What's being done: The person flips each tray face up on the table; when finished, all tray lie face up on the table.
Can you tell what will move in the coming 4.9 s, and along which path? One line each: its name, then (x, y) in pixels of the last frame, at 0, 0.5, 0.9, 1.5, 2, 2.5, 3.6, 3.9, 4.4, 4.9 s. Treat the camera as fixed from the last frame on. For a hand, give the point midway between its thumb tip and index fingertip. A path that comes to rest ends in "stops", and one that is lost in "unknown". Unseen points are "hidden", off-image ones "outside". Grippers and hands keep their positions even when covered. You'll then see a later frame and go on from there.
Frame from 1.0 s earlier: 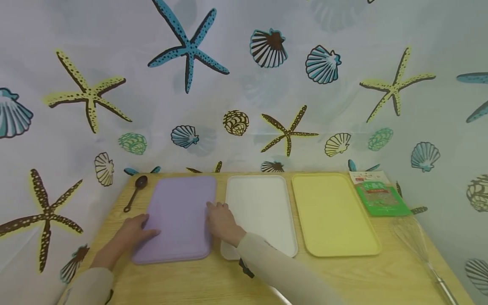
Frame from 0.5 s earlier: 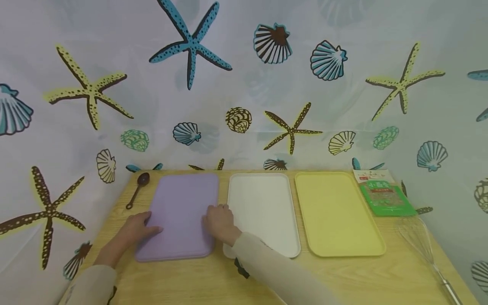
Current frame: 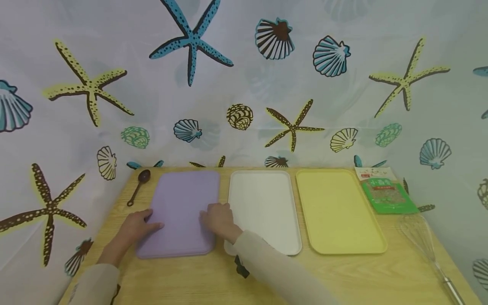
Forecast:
purple plastic tray: (182, 213) (182, 213) (182, 212) (181, 213) (181, 211) (182, 211) (182, 203) (182, 198) (182, 206) (178, 206)
left hand: (153, 212) (153, 212) (154, 212) (153, 218) (155, 237) (155, 241) (162, 241) (164, 230) (157, 213) (157, 211)
right hand: (198, 208) (206, 203) (207, 200) (203, 195) (202, 191) (201, 188) (187, 174) (184, 172) (180, 170) (173, 169)

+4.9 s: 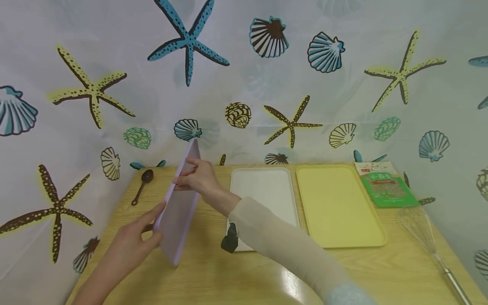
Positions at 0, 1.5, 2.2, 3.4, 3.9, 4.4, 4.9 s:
purple plastic tray: (179, 203) (165, 210) (169, 218) (172, 216) (174, 214) (177, 214) (179, 212)
left hand: (159, 208) (117, 216) (119, 227) (131, 211) (136, 209) (139, 208) (142, 206)
right hand: (174, 167) (197, 204) (199, 208) (201, 201) (201, 200) (204, 202) (208, 200)

